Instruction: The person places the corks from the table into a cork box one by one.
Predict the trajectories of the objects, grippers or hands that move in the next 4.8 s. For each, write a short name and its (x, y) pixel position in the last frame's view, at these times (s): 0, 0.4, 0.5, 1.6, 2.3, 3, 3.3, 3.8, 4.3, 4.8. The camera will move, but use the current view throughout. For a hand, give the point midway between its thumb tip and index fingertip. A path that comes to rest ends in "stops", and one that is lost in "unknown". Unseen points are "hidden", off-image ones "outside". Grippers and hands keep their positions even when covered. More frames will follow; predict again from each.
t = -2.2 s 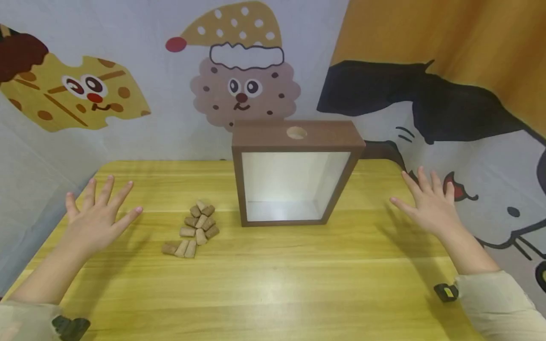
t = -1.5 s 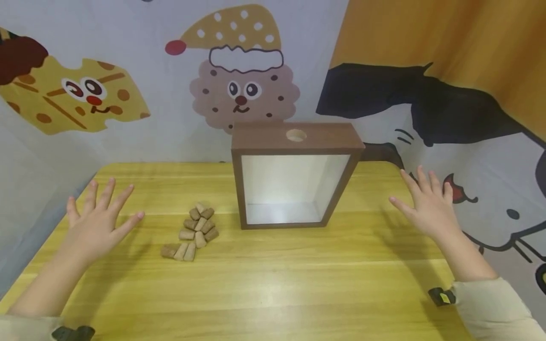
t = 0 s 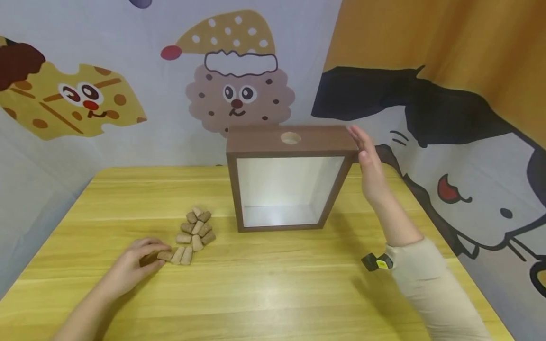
wine cork: (165, 256) (163, 255) (161, 255) (206, 229) (253, 197) (281, 132) (284, 120) (289, 128) (307, 211) (307, 211)
left hand: (167, 258) (167, 258) (166, 257) (209, 232) (257, 201) (283, 132) (288, 118) (293, 125) (291, 128) (262, 148)

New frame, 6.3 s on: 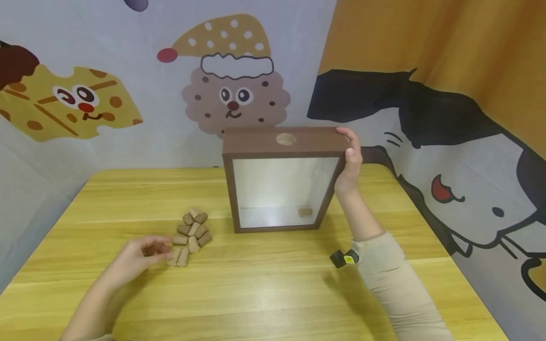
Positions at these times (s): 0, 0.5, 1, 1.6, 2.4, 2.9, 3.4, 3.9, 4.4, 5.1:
wine cork: (174, 256) (174, 257) (175, 252) (203, 220) (242, 169) (267, 133) (285, 127) (244, 217) stops
left hand: (171, 249) (175, 257) (178, 252) (204, 220) (245, 169) (272, 132) (291, 126) (291, 133) (279, 136) (208, 186)

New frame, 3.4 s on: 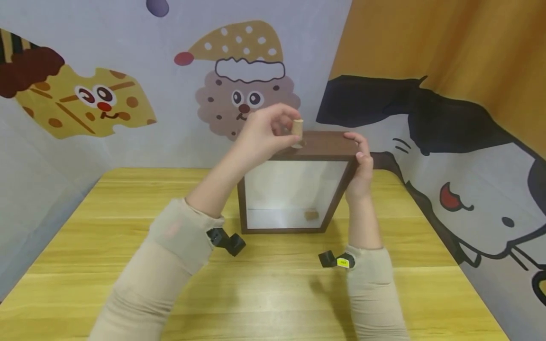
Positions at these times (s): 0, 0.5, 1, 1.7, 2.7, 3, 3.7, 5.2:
wine cork: (297, 130) (254, 216) stops
wine cork: (189, 238) (189, 238) (189, 238) (189, 238) (189, 238) (188, 238) (191, 226) (280, 147)
left hand: (302, 129) (301, 135) (290, 138) (220, 185) (189, 236) (190, 240) (192, 228) (283, 147)

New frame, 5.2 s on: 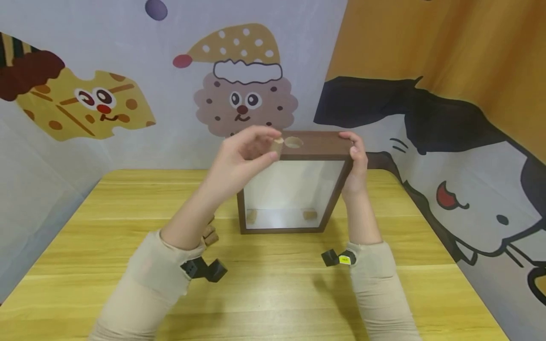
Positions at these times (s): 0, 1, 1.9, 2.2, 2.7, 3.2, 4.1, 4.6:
wine cork: (277, 147) (294, 141) (290, 217) stops
wine cork: (191, 255) (191, 255) (191, 255) (191, 255) (191, 255) (191, 255) (194, 247) (210, 228)
left hand: (280, 147) (298, 131) (249, 190) (223, 211) (198, 237) (190, 254) (195, 248) (210, 229)

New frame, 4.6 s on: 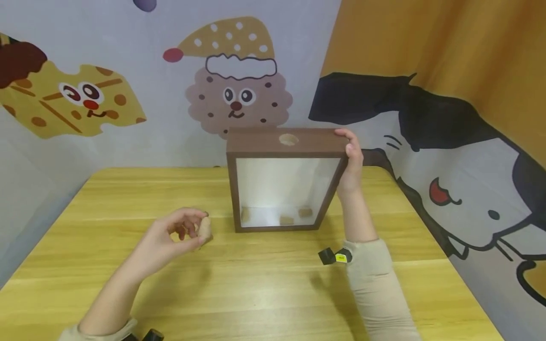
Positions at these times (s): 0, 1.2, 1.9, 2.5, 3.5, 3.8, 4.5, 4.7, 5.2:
wine cork: (204, 228) (280, 130) (290, 128) (254, 217) stops
left hand: (204, 230) (279, 132) (291, 129) (288, 137) (216, 213) (200, 222) (193, 242) stops

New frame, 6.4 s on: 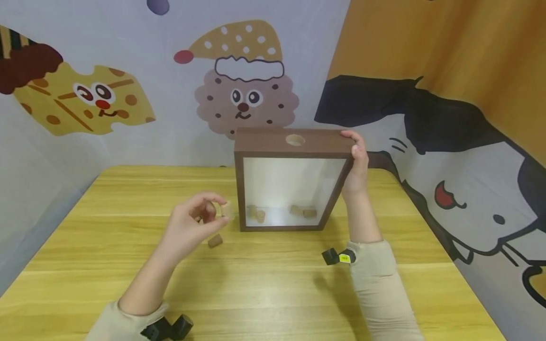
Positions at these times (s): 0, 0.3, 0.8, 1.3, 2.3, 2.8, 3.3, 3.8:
wine cork: (227, 210) (250, 187) (279, 137) (293, 130) (293, 220) stops
left hand: (227, 213) (250, 190) (280, 139) (295, 129) (287, 148) (259, 193) (232, 225) (220, 240)

